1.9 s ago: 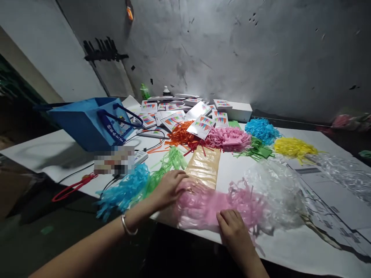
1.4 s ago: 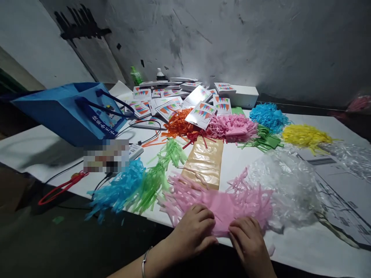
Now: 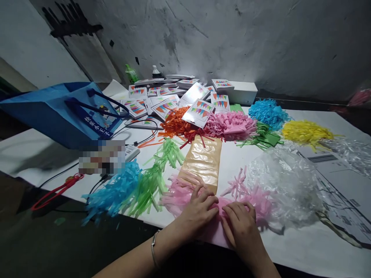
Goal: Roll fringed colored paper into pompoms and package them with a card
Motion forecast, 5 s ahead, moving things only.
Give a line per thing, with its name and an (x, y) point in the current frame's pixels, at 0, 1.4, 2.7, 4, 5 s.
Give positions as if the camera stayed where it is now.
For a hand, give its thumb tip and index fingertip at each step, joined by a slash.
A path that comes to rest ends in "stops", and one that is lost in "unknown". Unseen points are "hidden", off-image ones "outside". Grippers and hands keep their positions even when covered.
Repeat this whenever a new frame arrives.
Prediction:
pink fringed paper sheet: (221, 207) (221, 214) (218, 213) (223, 206) (329, 270)
left hand: (218, 212)/(219, 210) (212, 216)/(211, 215) (215, 210)/(213, 211) (219, 210)/(214, 211) (236, 218)/(245, 222)
right hand: (224, 215)/(220, 213) (234, 221)/(227, 218) (228, 215)/(221, 217) (224, 213)/(222, 215) outside/(342, 271)

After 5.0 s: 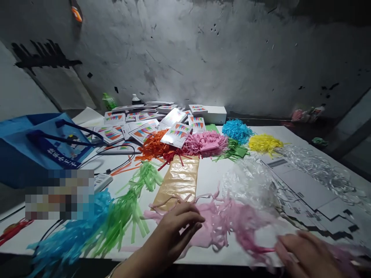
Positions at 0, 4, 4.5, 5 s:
pink fringed paper sheet: (267, 248) outside (121, 196) (121, 196)
pink fringed paper sheet: (208, 225) (208, 225) (203, 226) (197, 244)
left hand: (202, 225)/(210, 227) (153, 243)/(160, 253) (193, 250)/(198, 234) (187, 219)/(188, 209)
right hand: (295, 260)/(275, 246) (201, 269)/(198, 247) (202, 260)/(197, 245) (213, 266)/(204, 252)

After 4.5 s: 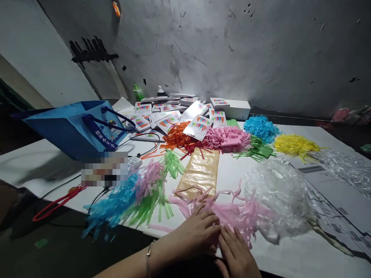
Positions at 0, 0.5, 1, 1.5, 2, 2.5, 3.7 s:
pink fringed paper sheet: (221, 220) (216, 235) (224, 236) (222, 227) (225, 239) (223, 240) (223, 248)
left hand: (214, 241)/(219, 227) (209, 210)/(210, 201) (208, 233)/(218, 235) (213, 221)/(213, 227) (219, 248)/(219, 246) (211, 234)/(212, 242) (215, 240)/(216, 246)
right hand: (221, 252)/(217, 237) (233, 261)/(225, 245) (240, 248)/(234, 242) (232, 240)/(227, 228) (230, 256)/(224, 246) (237, 243)/(234, 246) (237, 254)/(229, 248)

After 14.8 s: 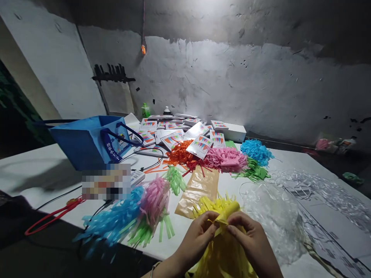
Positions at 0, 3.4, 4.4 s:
stack of yellow fringed paper: (221, 236) (273, 167) (273, 167)
yellow fringed paper sheet: hidden (272, 236) outside
left hand: (221, 223)/(223, 222) (246, 210)/(256, 215) outside
right hand: (226, 223)/(228, 229) (327, 268)/(327, 242) outside/(275, 254)

